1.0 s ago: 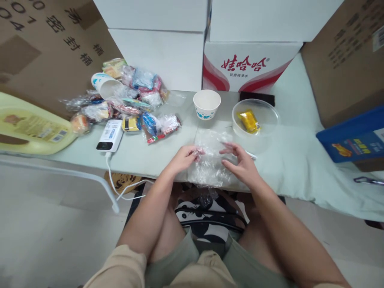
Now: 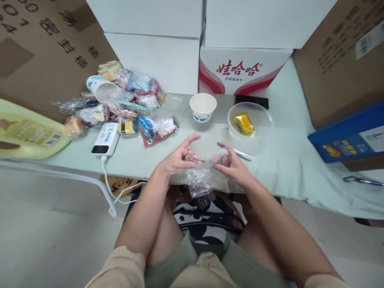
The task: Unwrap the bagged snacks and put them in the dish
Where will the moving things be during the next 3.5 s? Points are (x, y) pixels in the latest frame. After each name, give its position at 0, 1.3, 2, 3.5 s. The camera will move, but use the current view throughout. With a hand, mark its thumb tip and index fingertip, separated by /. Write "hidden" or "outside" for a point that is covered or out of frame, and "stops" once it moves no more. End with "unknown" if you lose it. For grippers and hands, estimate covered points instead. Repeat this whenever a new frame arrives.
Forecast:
clear plastic wrap: (207, 172) (211, 155) (206, 151) (215, 164)
left hand: (197, 163)/(199, 136) (206, 154)/(200, 145) (202, 147)/(198, 145) (198, 154)/(197, 153)
right hand: (213, 166)/(216, 146) (221, 157)/(224, 146) (224, 150)/(224, 146) (234, 155)/(231, 157)

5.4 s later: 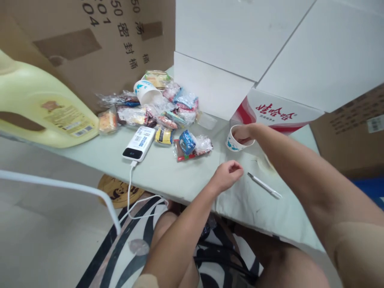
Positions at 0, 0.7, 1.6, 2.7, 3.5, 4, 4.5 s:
clear plastic wrap: (187, 100) (180, 98) (237, 155) (236, 153) (251, 176) (250, 185) (246, 183)
light blue snack packet: (187, 100) (181, 98) (234, 153) (235, 152) (251, 177) (249, 189) (244, 186)
white utility knife: (265, 186) hidden (270, 183) (272, 180) (304, 191) stops
left hand: (243, 173)/(241, 173) (236, 172)/(236, 173) (245, 158)/(231, 153) (247, 161)/(228, 148) (249, 168)/(241, 169) (249, 166)/(241, 170) (247, 167)/(235, 165)

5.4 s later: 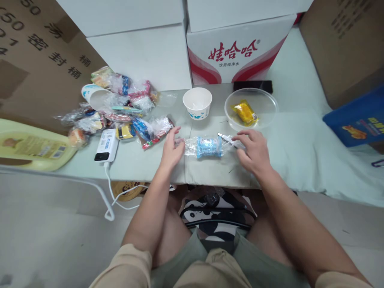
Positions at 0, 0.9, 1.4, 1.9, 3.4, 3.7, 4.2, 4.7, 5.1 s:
clear plastic wrap: (203, 147) (206, 170) (209, 171) (197, 169) (195, 158) (199, 160) (199, 160) (208, 162) (207, 148)
light blue snack packet: (209, 147) (210, 162) (210, 162) (209, 160) (238, 114) stops
left hand: (184, 143)/(182, 132) (183, 179)/(185, 187) (199, 175)/(196, 152) (183, 138)/(181, 143) (175, 160)/(179, 153) (180, 163)/(181, 153) (177, 158)/(178, 159) (185, 152)/(183, 140) (180, 144)/(173, 132)

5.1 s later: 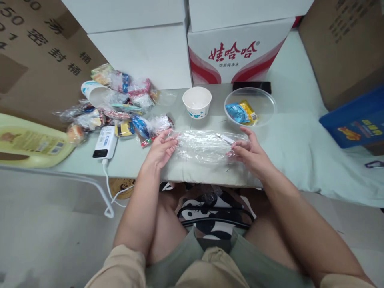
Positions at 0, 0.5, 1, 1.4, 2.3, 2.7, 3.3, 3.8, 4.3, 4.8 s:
clear plastic wrap: (205, 146) (198, 147) (194, 148) (195, 146) (196, 147) (194, 150) (208, 170) (211, 185) (203, 166) (207, 157)
left hand: (178, 142)/(172, 130) (166, 132)/(164, 133) (166, 138)/(163, 133) (167, 138)/(164, 133) (167, 138)/(163, 131) (162, 138)/(159, 132) (183, 137)/(180, 132) (192, 140)/(194, 137) (190, 138)/(183, 124) (194, 134)/(193, 131)
right hand: (230, 148)/(237, 129) (227, 153)/(234, 133) (222, 158)/(218, 154) (226, 153)/(222, 154) (229, 153)/(222, 154) (227, 158)/(219, 161) (244, 147)/(241, 151) (205, 170)/(208, 171) (211, 156)/(215, 157) (217, 146)/(221, 149)

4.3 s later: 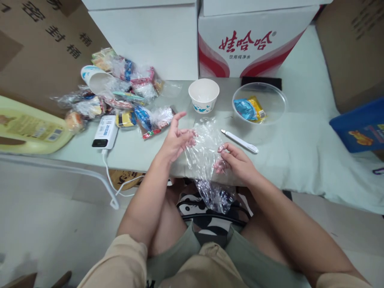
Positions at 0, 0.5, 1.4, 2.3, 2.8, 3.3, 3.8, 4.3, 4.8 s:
clear plastic wrap: (207, 162) (211, 153) (211, 150) (211, 147) (214, 157) (214, 155) (211, 155) (214, 153) (215, 143)
left hand: (195, 132)/(188, 117) (200, 128)/(198, 125) (203, 142)/(201, 137) (204, 132)/(198, 129) (210, 141)/(208, 133) (210, 144)/(211, 140) (204, 140)/(204, 139) (208, 149)/(204, 136) (212, 142)/(210, 139)
right hand: (216, 151)/(220, 153) (223, 142)/(226, 146) (225, 146)/(223, 131) (220, 145)/(225, 150) (224, 143)/(223, 142) (222, 151)/(218, 141) (227, 144)/(225, 145) (223, 147)/(233, 127) (223, 145)/(223, 142)

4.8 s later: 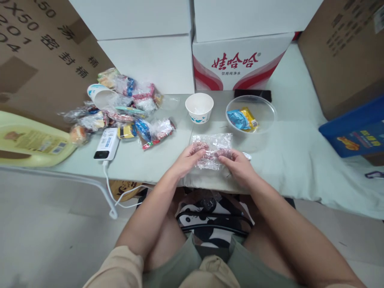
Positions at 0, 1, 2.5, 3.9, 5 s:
clear plastic wrap: (212, 152) (218, 141) (213, 163) (210, 164) (213, 160)
left hand: (208, 151)/(207, 149) (214, 157)/(206, 152) (209, 151)/(204, 153) (203, 161)/(203, 164) (204, 161)/(202, 154)
right hand: (219, 154)/(219, 151) (223, 151)/(223, 148) (227, 152)/(229, 155) (223, 159)/(228, 145) (222, 158)/(229, 151)

